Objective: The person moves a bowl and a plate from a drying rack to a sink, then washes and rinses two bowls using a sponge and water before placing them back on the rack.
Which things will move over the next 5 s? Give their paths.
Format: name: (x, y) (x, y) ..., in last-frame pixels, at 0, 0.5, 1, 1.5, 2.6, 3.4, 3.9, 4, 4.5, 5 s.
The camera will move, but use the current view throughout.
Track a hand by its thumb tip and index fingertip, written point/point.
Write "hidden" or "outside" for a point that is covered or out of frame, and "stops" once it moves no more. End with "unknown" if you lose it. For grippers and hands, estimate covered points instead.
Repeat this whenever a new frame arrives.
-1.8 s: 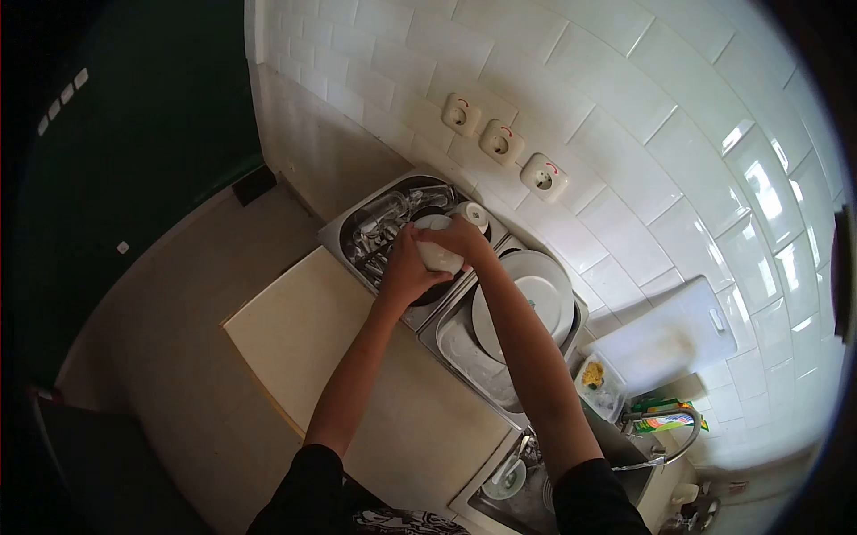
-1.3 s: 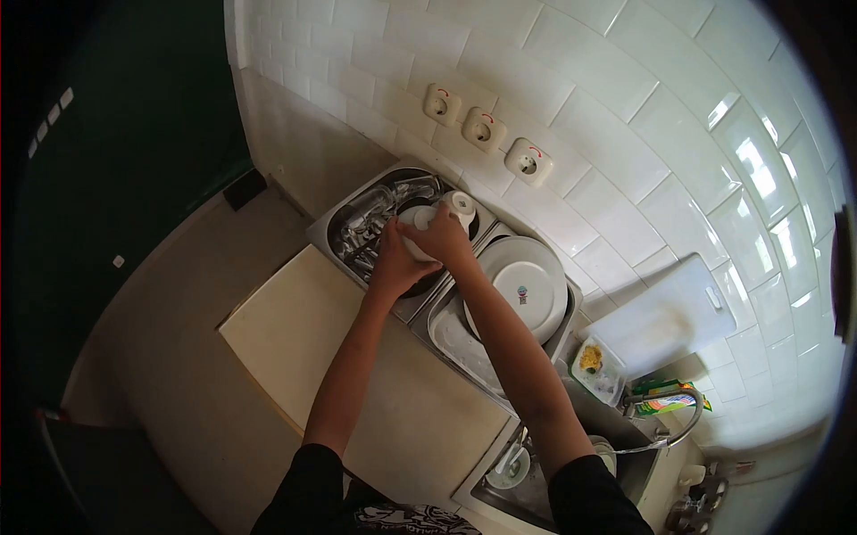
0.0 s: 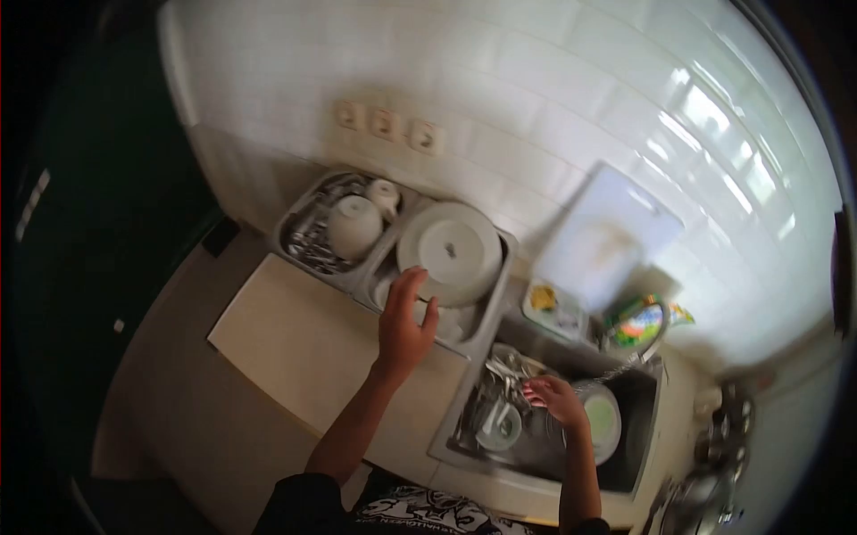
small shallow white bowl: (599, 420) (599, 420) (599, 420) (598, 419) (574, 382) (587, 410) (572, 396) (575, 396) (531, 372) (511, 393)
left hand: (432, 298)/(421, 269) (522, 398)/(517, 383) (552, 408)/(546, 404) (589, 410)/(585, 400) (579, 371)/(585, 357) (581, 397)/(582, 390) (567, 381)/(561, 379) (566, 382)/(563, 378) (522, 378)/(525, 352) (494, 393)/(493, 376)
right hand: (534, 383)/(525, 384) (591, 450)/(589, 451) (613, 440)/(613, 441) (605, 435)/(610, 438) (574, 391)/(571, 383) (604, 406)/(596, 402) (590, 397)/(584, 393) (595, 395)/(588, 390) (566, 352)/(566, 345) (554, 297)/(555, 286)

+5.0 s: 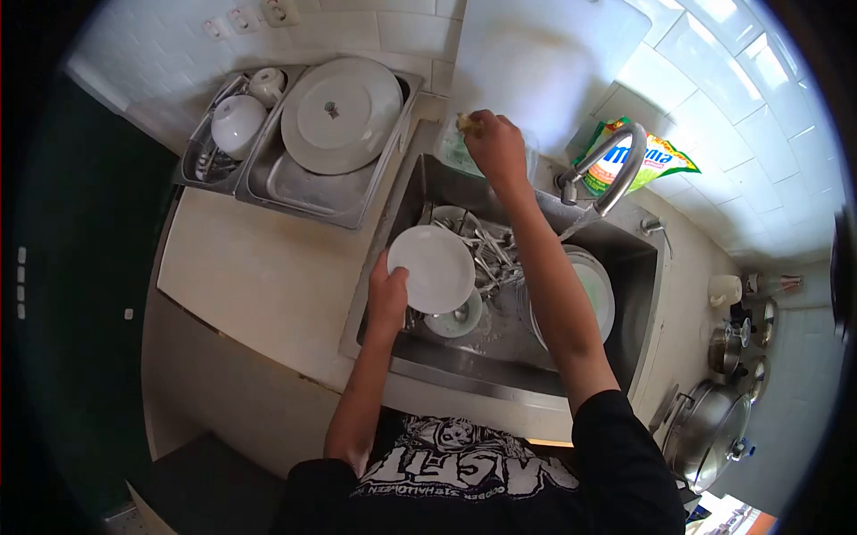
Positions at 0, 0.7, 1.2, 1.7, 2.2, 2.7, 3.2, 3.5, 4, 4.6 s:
small shallow white bowl: (430, 269) (450, 277) (460, 268) (459, 266) (460, 277) (451, 288) (462, 290) (463, 263) (479, 268) (473, 277)
yellow sponge: (469, 124) (446, 252) (435, 282) (437, 272) (505, 273) (497, 272) (472, 232) (475, 235) (479, 240) (483, 245)
left hand: (403, 270)/(406, 248) (420, 252)/(432, 248) (420, 246)/(432, 245) (417, 241)/(432, 242) (421, 249)/(436, 248) (457, 332)/(471, 308) (436, 287)/(452, 272) (405, 257)/(436, 251) (428, 256)/(452, 244) (433, 260)/(456, 250)
right hand: (469, 134)/(471, 119) (451, 266)/(448, 252) (437, 281)/(432, 271) (442, 300)/(431, 290) (504, 265)/(501, 254) (476, 272)/(475, 267) (467, 246)/(471, 220) (439, 315)/(424, 289) (446, 262)/(440, 231) (484, 257)/(490, 223)

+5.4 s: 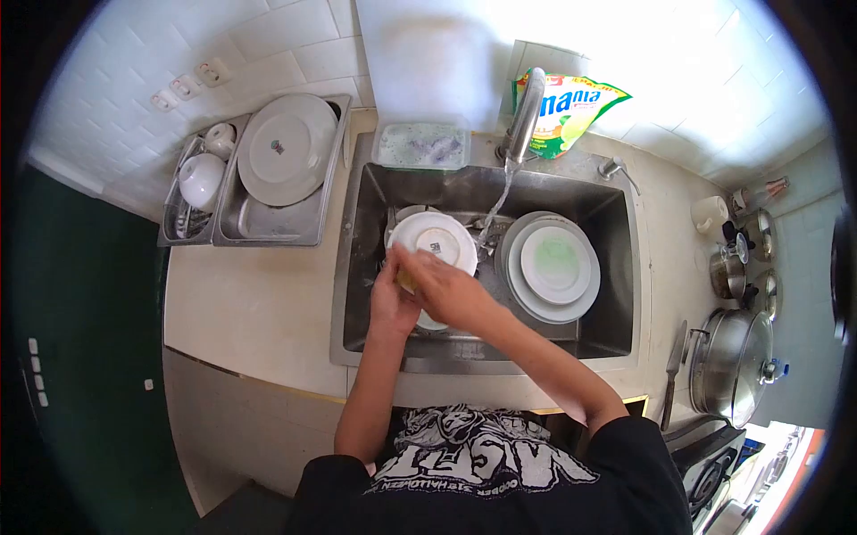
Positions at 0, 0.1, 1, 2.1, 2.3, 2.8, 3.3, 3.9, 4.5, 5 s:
small shallow white bowl: (431, 251) (440, 256) (411, 255) (416, 273) (435, 275) (441, 263) (426, 269) (422, 266) (502, 255) (489, 247)
yellow sponge: (406, 278) (404, 252) (436, 207) (434, 282) (413, 263) hidden hidden (407, 132) (413, 136) (413, 136)
left hand: (388, 255)/(407, 243) (395, 252)/(415, 238) (359, 255)/(385, 242) (384, 280)/(394, 256) (397, 269)/(412, 254) (391, 252)/(412, 242) (381, 253)/(399, 243) (401, 261)/(398, 245) (478, 235)/(481, 237) (462, 225)/(466, 231)
right hand: (415, 289)/(401, 248) (412, 264)/(405, 226) (435, 208)/(420, 211) (435, 308)/(430, 281) (421, 296)/(408, 274) (411, 282)/(403, 261) (423, 307)/(405, 289) (402, 162)/(400, 140) (500, 235)/(509, 207) (480, 256)/(483, 224)

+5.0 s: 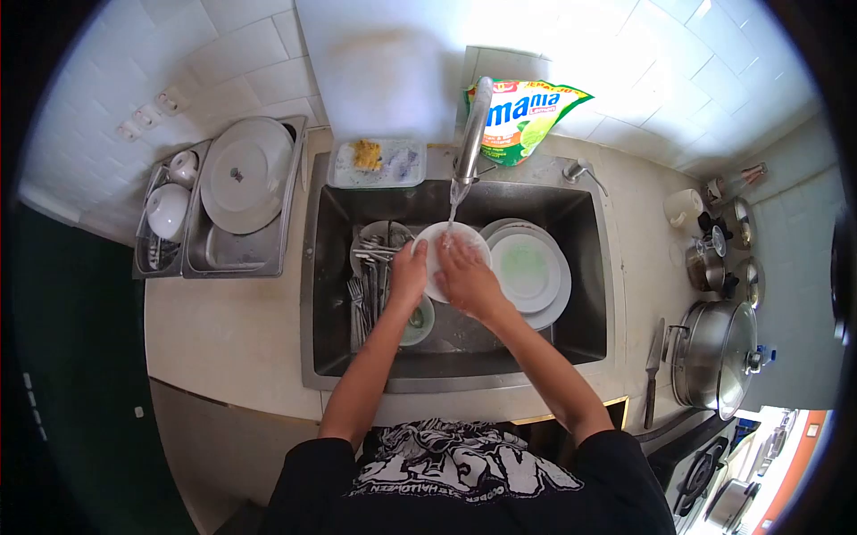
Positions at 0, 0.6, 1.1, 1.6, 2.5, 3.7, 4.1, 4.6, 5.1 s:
small shallow white bowl: (451, 262) (408, 262) (478, 248) (434, 254) (439, 255) (474, 253) (449, 254) (433, 242) (443, 243)
left hand: (422, 242)/(428, 247) (385, 246)/(388, 244) (444, 257)/(449, 253) (412, 263)/(417, 244) (407, 234)/(423, 237) (428, 225)/(442, 235) (426, 243)/(437, 242) (407, 240)/(414, 233) (422, 240)/(428, 234)
right hand: (442, 273)/(443, 241) (417, 242)/(416, 237) (493, 238)/(485, 217) (440, 241)/(454, 209) (459, 224)/(451, 220) (491, 253)/(485, 234) (461, 298)/(444, 277) (423, 285)/(416, 250) (438, 290)/(429, 258)

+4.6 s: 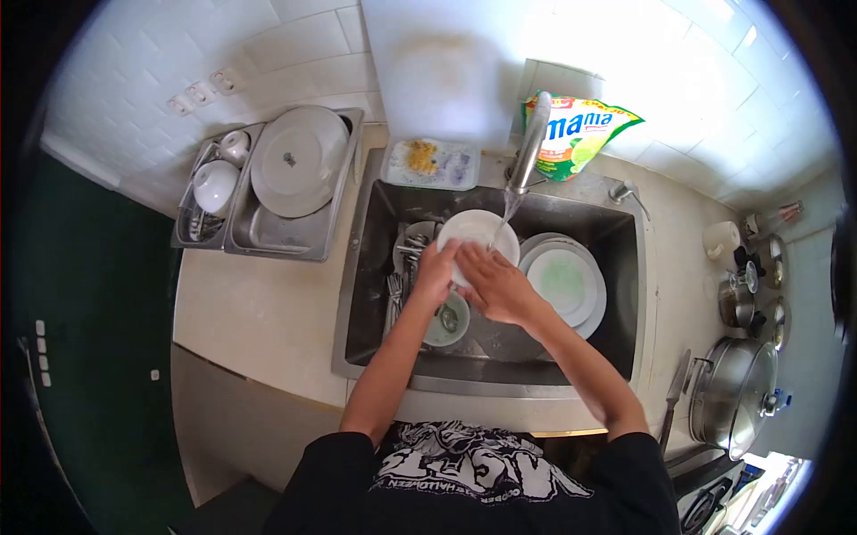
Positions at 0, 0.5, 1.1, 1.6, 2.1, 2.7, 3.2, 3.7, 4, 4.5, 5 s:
small shallow white bowl: (478, 247) (488, 250) (515, 269) (488, 266) (475, 261) (545, 275) (461, 282) (299, 194) (280, 192) (274, 195) (215, 198)
left hand: (453, 242)/(460, 236) (467, 244)/(473, 239) (499, 246)/(513, 254) (462, 245)/(474, 253) (433, 232)/(446, 233) (487, 280)/(498, 272) (420, 290)/(426, 273) (283, 209)/(275, 196) (267, 207)/(259, 192) (262, 207)/(254, 192) (208, 215)/(196, 197)
right hand: (465, 288)/(462, 253) (478, 294)/(473, 262) (528, 279)/(526, 268) (513, 237)/(501, 239) (508, 246)/(492, 244) (590, 267)/(572, 258) (482, 291)/(488, 273) (311, 190)/(332, 159) (282, 196)/(314, 167) (280, 199)/(306, 172) (219, 200)/(235, 185)

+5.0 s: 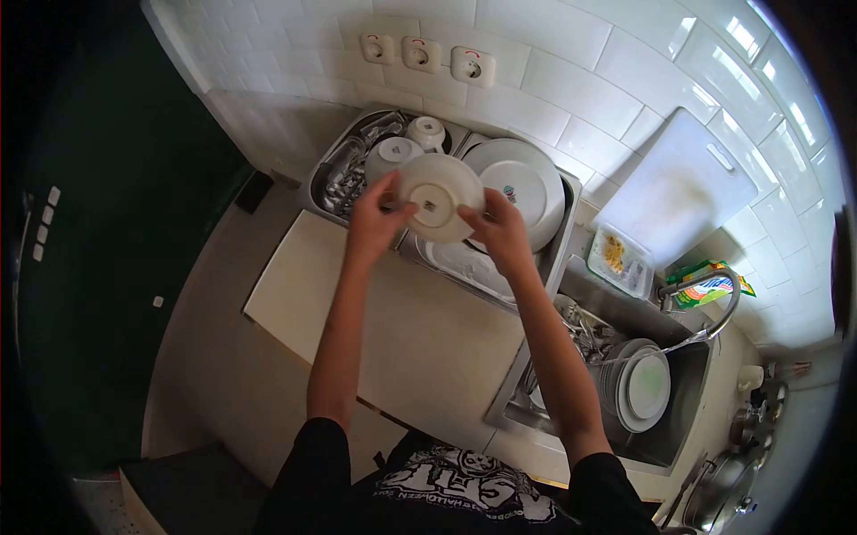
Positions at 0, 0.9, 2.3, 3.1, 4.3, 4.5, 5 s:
small shallow white bowl: (438, 198) (369, 196) (388, 196) stops
small white plate: (648, 387) (648, 387) (648, 387) (648, 387) (659, 379) (649, 366) (627, 359)
left hand: (416, 211)/(396, 176) (355, 207)/(344, 178) (365, 289)/(362, 268) (640, 390)/(642, 379) (655, 367)/(656, 354) (651, 361)/(649, 343) (616, 339)/(617, 332)
right hand: (461, 209)/(470, 198) (390, 207)/(405, 177) (573, 349)/(572, 349) (660, 398)/(670, 398) (665, 397)/(673, 393) (656, 382)/(663, 375) (616, 347)/(629, 324)

